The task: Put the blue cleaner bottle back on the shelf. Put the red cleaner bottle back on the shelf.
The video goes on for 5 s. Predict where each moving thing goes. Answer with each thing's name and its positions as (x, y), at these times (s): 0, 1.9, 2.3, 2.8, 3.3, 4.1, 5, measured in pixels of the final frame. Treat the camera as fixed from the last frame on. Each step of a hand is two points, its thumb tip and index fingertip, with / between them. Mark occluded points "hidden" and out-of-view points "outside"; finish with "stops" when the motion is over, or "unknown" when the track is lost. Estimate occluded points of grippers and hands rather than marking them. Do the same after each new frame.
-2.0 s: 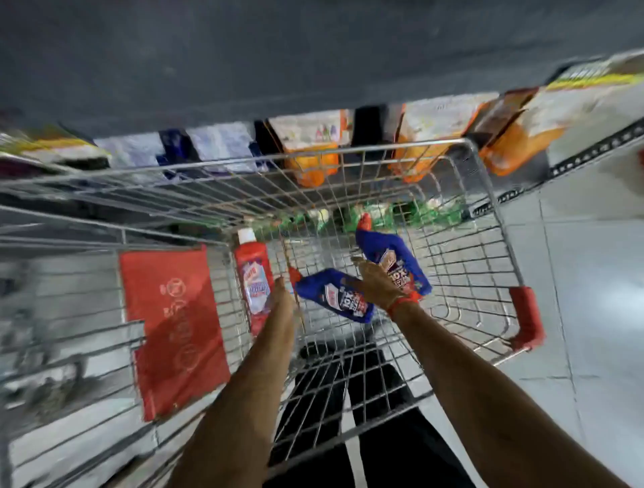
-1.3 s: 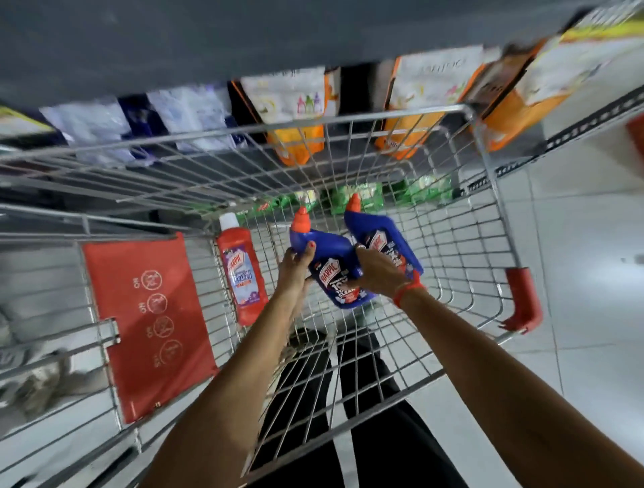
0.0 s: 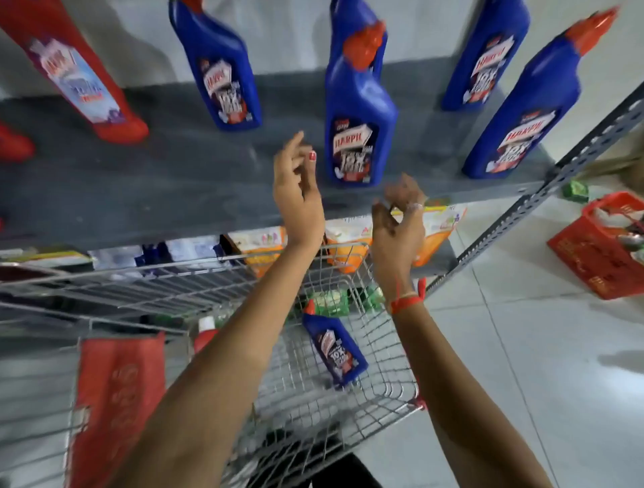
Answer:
blue Harpic cleaner bottle: (335, 347) (222, 138) stops
red Harpic cleaner bottle: (206, 339) (206, 339) (206, 339) (206, 339) (196, 364) (143, 333) (46, 130)
left hand: (306, 159)/(301, 136) (195, 116)/(194, 115) (164, 177)/(151, 154) (194, 363)/(202, 383) (206, 371)/(208, 379) (140, 329)/(156, 320) (11, 140)/(50, 154)
right hand: (376, 206)/(397, 179) (241, 173)/(248, 140) (252, 191)/(270, 155) (221, 398)/(241, 379) (207, 400)/(220, 394) (172, 375)/(184, 354) (87, 197)/(105, 164)

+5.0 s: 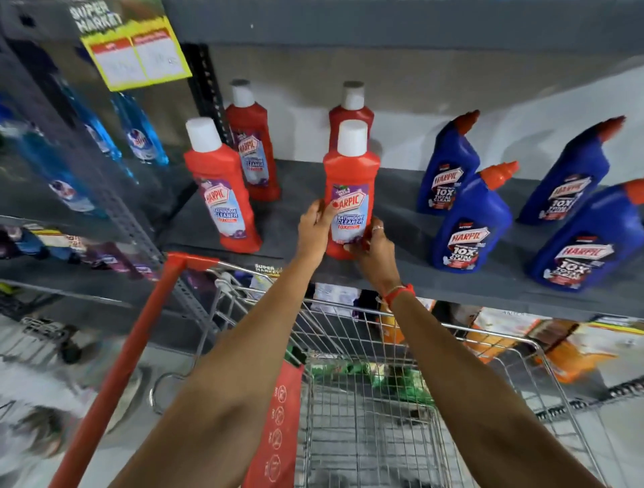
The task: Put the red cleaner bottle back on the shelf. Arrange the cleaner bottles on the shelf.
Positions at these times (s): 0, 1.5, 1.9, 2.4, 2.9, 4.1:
blue Harpic cleaner bottle: (592, 241) (598, 242) (610, 245) (617, 247) stops
left hand: (343, 201)/(336, 210) (579, 247)/(567, 241) (591, 250)/(579, 248) (490, 267)/(494, 267) (451, 238)/(449, 234) (328, 222)/(319, 213)
right hand: (347, 244)/(362, 223) (611, 266)/(618, 250) (625, 271)/(634, 254) (571, 304)/(579, 294) (482, 248)/(486, 233) (362, 245)/(379, 214)

